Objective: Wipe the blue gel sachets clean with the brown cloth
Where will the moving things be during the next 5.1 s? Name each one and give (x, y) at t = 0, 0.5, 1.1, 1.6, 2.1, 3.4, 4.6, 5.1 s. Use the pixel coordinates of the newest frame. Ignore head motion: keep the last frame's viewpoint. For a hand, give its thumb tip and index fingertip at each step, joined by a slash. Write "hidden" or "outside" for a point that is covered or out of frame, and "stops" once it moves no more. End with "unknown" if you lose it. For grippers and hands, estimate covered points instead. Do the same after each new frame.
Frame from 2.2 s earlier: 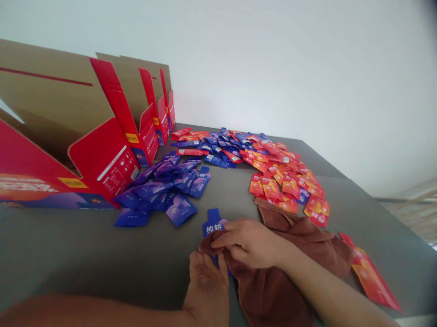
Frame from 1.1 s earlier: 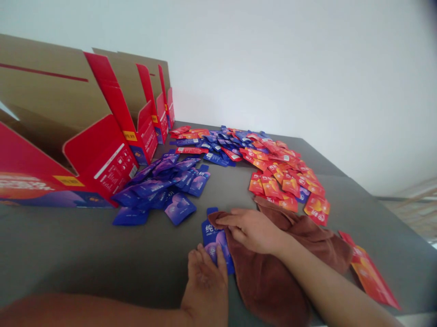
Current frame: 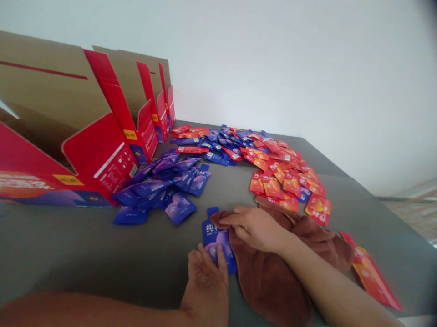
brown cloth: (282, 257) (280, 262) (279, 265) (280, 266) (282, 259) (281, 262) (282, 260) (281, 259)
right hand: (236, 228)/(220, 227) (232, 236)/(216, 236) (231, 241)/(213, 243) (230, 247)/(211, 250) (234, 229)/(218, 226) (232, 236)/(214, 231) (232, 229)/(216, 223) (232, 230)/(216, 224)

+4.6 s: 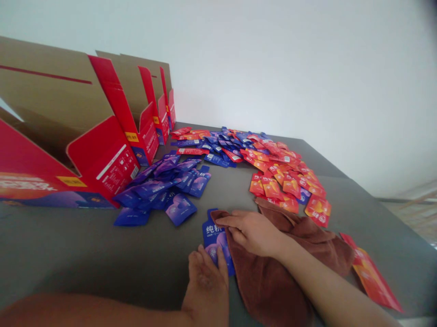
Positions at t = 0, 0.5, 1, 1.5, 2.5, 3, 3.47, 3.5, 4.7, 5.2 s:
right hand: (232, 230)/(216, 224) (231, 231)/(216, 225) (231, 250)/(211, 249) (233, 242)/(213, 240) (235, 238)/(215, 236) (236, 228)/(220, 224) (233, 248)/(213, 249) (233, 247)/(213, 249) (234, 235)/(217, 233) (236, 230)/(219, 227)

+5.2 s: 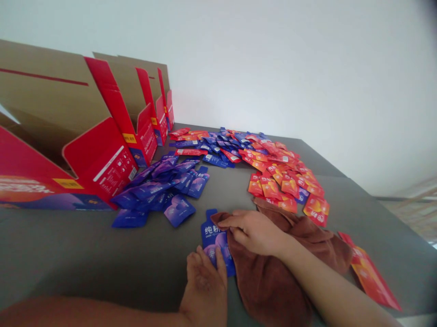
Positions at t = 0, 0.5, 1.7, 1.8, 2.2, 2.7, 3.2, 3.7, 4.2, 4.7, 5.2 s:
right hand: (234, 230)/(218, 227) (234, 232)/(218, 230) (236, 231)/(223, 235) (236, 232)/(222, 236) (233, 231)/(220, 233) (234, 235)/(217, 237) (232, 238)/(214, 240) (235, 230)/(217, 230) (238, 234)/(221, 236) (238, 234)/(222, 237) (235, 234)/(215, 232)

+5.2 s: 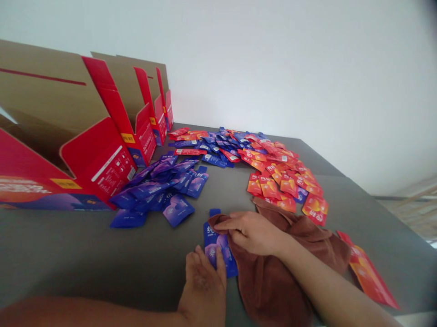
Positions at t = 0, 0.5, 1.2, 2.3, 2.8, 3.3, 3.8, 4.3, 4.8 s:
right hand: (234, 234)/(214, 231) (234, 235)/(215, 233) (237, 235)/(223, 240) (230, 241)/(211, 240) (234, 244)/(213, 245) (236, 238)/(215, 237) (238, 232)/(218, 230) (237, 232)/(217, 228) (235, 229)/(218, 223)

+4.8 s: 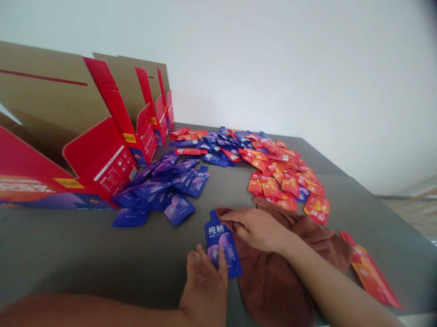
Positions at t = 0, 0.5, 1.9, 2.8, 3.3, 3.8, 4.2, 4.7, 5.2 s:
brown cloth: (283, 259) (282, 261) (283, 265) (283, 264) (281, 259) (282, 249) stops
blue gel sachet: (221, 243) (221, 244) (222, 244) (221, 244) (221, 245) (220, 244) (220, 241) (207, 232) (205, 218)
left hand: (208, 272)/(219, 251) (209, 273)/(218, 251) (207, 274)/(218, 252) (208, 274)/(218, 251) (204, 272)/(218, 249) (205, 269)/(215, 250) (236, 283)/(240, 257) (230, 309)/(229, 241) (219, 257)/(210, 211)
right hand: (236, 228)/(219, 222) (236, 235)/(219, 233) (234, 244)/(214, 244) (233, 241)/(213, 241) (235, 227)/(222, 226) (246, 202)/(235, 195) (245, 204)/(234, 202) (243, 209)/(231, 205) (243, 210)/(231, 208)

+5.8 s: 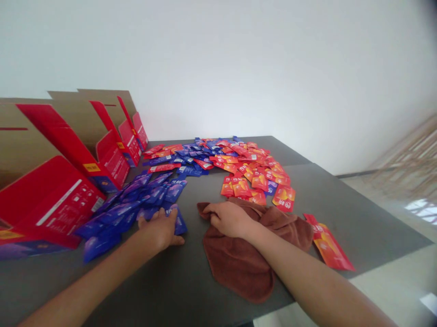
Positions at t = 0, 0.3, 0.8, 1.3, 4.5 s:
brown cloth: (249, 244) (248, 244) (249, 244) (248, 244) (244, 254)
blue gel sachet: (172, 221) (173, 217) (173, 222) (153, 217) (151, 233)
blue gel sachet: (271, 188) (271, 188) (271, 188) (271, 188) (191, 241)
left hand: (180, 240)/(175, 209) (183, 234)/(177, 211) (198, 255)/(193, 224) (178, 229)/(171, 215) (181, 237)/(174, 228)
right hand: (213, 216)/(204, 214) (213, 217)/(203, 215) (213, 218)/(203, 219) (213, 217)/(203, 217) (195, 232)/(183, 236)

